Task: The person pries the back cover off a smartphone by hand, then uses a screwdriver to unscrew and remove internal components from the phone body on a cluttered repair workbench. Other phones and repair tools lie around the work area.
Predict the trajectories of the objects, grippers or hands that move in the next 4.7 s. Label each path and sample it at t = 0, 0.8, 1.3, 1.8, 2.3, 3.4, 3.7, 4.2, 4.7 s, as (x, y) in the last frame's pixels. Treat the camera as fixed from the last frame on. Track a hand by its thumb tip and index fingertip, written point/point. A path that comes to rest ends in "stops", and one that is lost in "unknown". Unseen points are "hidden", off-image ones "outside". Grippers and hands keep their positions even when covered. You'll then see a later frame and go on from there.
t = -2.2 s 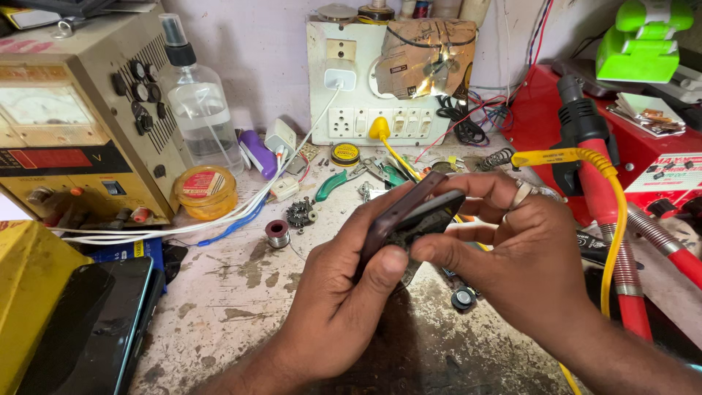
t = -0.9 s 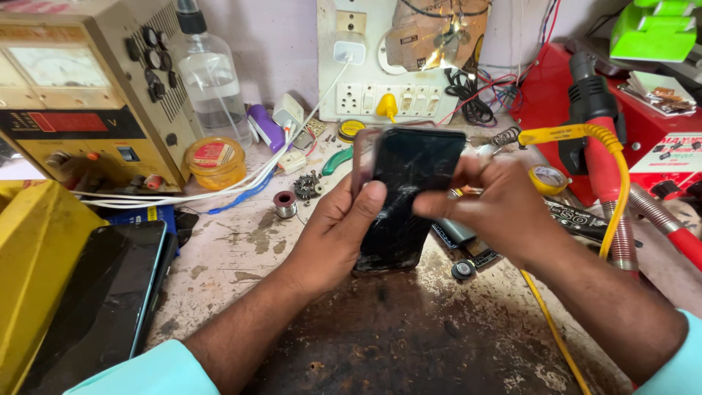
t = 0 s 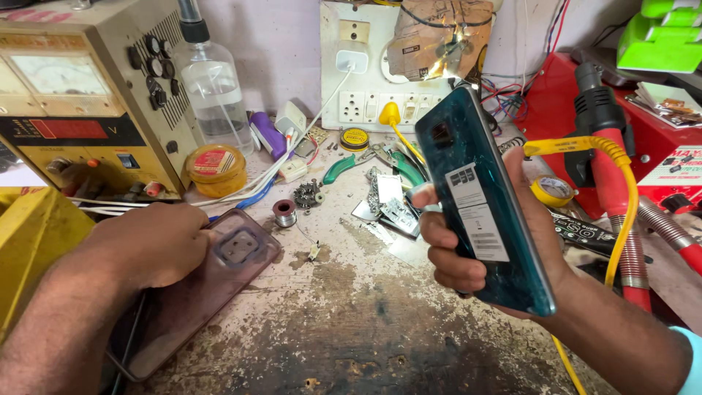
smartphone with cracked screen: (483, 200) (422, 229) (379, 204) (361, 229) (359, 229) (353, 230) stops
translucent maroon phone case: (197, 291) (218, 289) stops
left hand: (209, 240)/(195, 243) (238, 207)/(214, 226) (345, 213)/(363, 196) (375, 240)/(370, 205) (361, 226)/(366, 200) (352, 216)/(358, 211) stops
right hand: (528, 151)/(421, 207) (422, 269)/(415, 189) (417, 247)/(426, 199) (383, 303)/(393, 248) (380, 317)/(385, 247) (381, 328)/(373, 250) (381, 332)/(376, 251) (382, 339)/(378, 250) (379, 339)/(378, 249)

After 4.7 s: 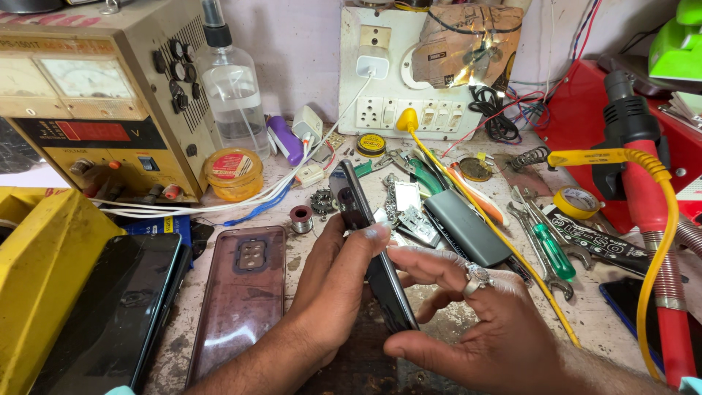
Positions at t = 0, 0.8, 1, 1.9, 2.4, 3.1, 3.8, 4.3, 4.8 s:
smartphone with cracked screen: (374, 246) (385, 217) (393, 208) (412, 205) (390, 298) (391, 294) (389, 289) (381, 277) (373, 280)
left hand: (373, 227)/(378, 222) (340, 202)/(366, 190) (348, 202)/(373, 180) (359, 211)/(381, 174) (368, 249)/(454, 257) (385, 242)/(451, 283) (373, 242)/(439, 266) (342, 208)/(420, 234) (341, 205)/(397, 186)
right hand: (401, 355)/(400, 261) (430, 258)/(415, 208) (434, 254)/(419, 207) (439, 249)/(428, 214) (437, 279)/(414, 269) (426, 270)/(398, 261) (424, 272)/(395, 258) (415, 272)/(391, 263) (407, 285)/(380, 272)

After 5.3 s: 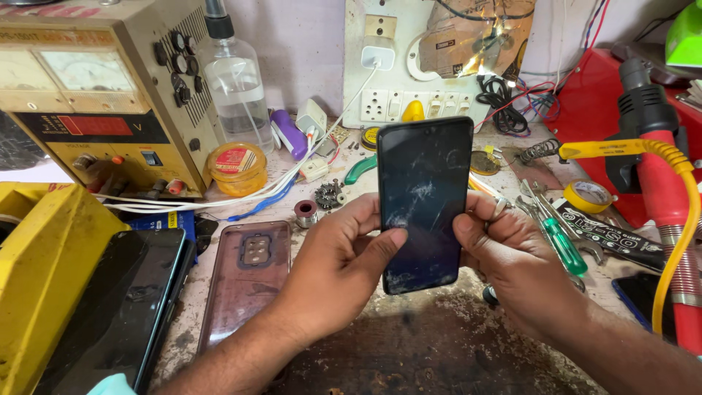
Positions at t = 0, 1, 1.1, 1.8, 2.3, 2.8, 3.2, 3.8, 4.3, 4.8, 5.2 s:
smartphone with cracked screen: (423, 205) (387, 211) (390, 222) (387, 224) (387, 219) (403, 223) (403, 222) (362, 222) (349, 215) (343, 206) (208, 133)
phone back cover, teal outside and black inside: hidden hidden hidden (390, 225) (399, 224) (408, 222) (415, 220) (409, 212) (423, 199) (421, 200) (425, 214)
left hand: (400, 234)/(416, 209) (414, 236)/(390, 189) (403, 237)/(393, 193) (360, 214)/(414, 216) (389, 223)/(377, 176) (420, 254)/(371, 173) (421, 286)/(367, 176) (383, 255)/(388, 207) (357, 244)/(367, 216) (348, 227)/(351, 187) (226, 145)/(263, 100)
right hand: (464, 223)/(438, 211) (420, 298)/(434, 259) (400, 334)/(406, 239) (410, 308)/(402, 233) (417, 307)/(400, 236) (430, 306)/(415, 233) (440, 314)/(440, 212) (457, 287)/(445, 207) (447, 238)/(429, 210) (448, 231)/(435, 222) (446, 228)/(435, 218)

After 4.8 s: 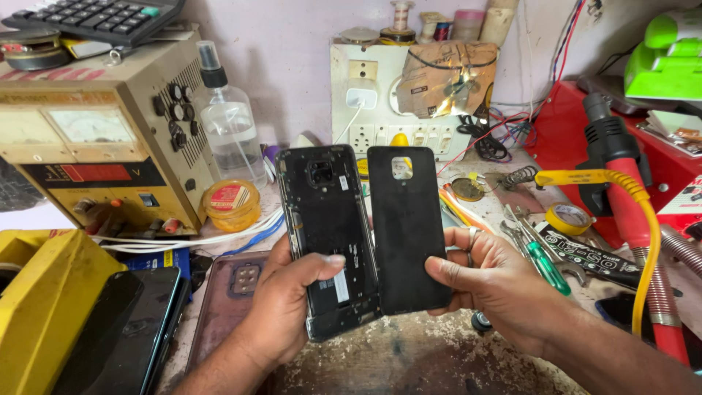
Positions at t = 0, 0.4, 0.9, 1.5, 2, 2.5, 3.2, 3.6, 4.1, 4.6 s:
smartphone with cracked screen: (330, 241) (202, 184) (237, 197) (358, 240) (400, 348) (387, 361) (387, 351) (387, 350) (374, 345) (389, 348)
phone back cover, teal outside and black inside: (407, 230) (411, 244) (281, 349) (218, 314) stops
left hand: (336, 262)/(338, 223) (218, 195)/(252, 150) (215, 177)/(280, 163) (376, 274)/(361, 206) (298, 293)/(308, 276) outside/(374, 317) outside/(366, 310) (348, 390)/(366, 310) outside/(351, 308) outside/(400, 329)
right hand: (432, 261)/(420, 252) (430, 258)/(421, 248) (315, 353)/(303, 297) (371, 345)/(375, 246) outside/(419, 317) (431, 389)/(399, 310) (471, 199)/(473, 196) (453, 204)/(452, 189) (425, 219)/(423, 210) (448, 222)/(467, 165)

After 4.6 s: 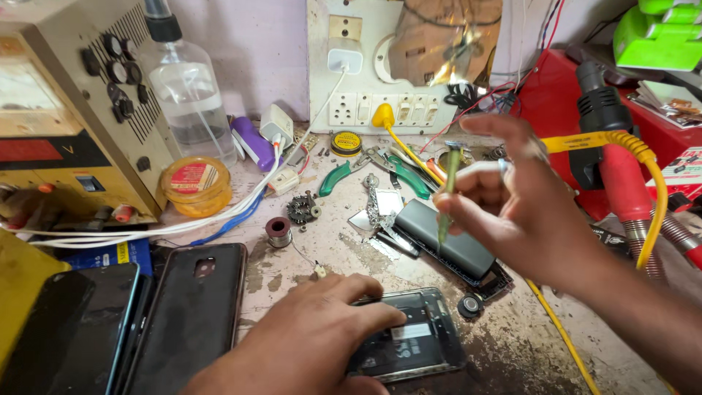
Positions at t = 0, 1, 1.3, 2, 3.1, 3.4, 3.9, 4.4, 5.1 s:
smartphone with cracked screen: (389, 340) (374, 298) (336, 225) (395, 356) (389, 337) (387, 339) stops
light green precision screwdriver: (448, 195) (501, 209) (446, 282) (438, 267) (455, 247) (452, 249) stops
left hand: outside/(400, 320) (371, 351)/(372, 264) (337, 276)/(335, 218) outside/(394, 324) outside/(394, 308) outside/(395, 315) stops
right hand: (451, 203)/(472, 139) (494, 212)/(496, 151) (439, 298)/(444, 287) (429, 276)/(420, 262) (459, 264)/(478, 213) (436, 282)/(472, 215) (448, 280)/(466, 216) stops

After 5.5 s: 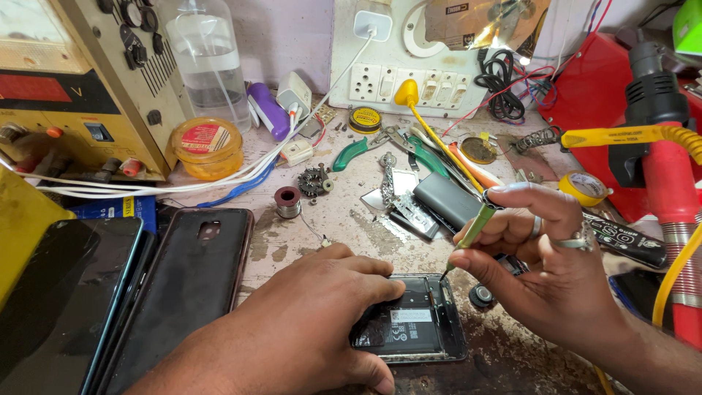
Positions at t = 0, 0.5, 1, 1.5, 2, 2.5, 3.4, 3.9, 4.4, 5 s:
smartphone with cracked screen: (387, 320) (389, 320) (389, 321) (390, 320) (396, 316) (382, 332) (374, 324) stops
light green precision screwdriver: (471, 235) (471, 239) (473, 238) (465, 236) (468, 237) (472, 240) (478, 230) (513, 204) (519, 195) (530, 190)
left hand: (379, 392)/(402, 292) (378, 392)/(402, 292) outside/(401, 292) (380, 392)/(402, 291) (419, 360)/(408, 289) (441, 294)/(438, 275) (443, 285)/(435, 279) (431, 285)/(429, 271) (429, 281)/(425, 281) (448, 283)/(437, 273)
right hand: (467, 263)/(498, 197) (466, 270)/(501, 207) (468, 266)/(503, 204) (464, 274)/(485, 206) (472, 255)/(495, 199) (477, 260)/(494, 203) (470, 257)/(502, 187) (508, 224)/(561, 159) (505, 213)/(561, 148) (517, 203)/(575, 141)

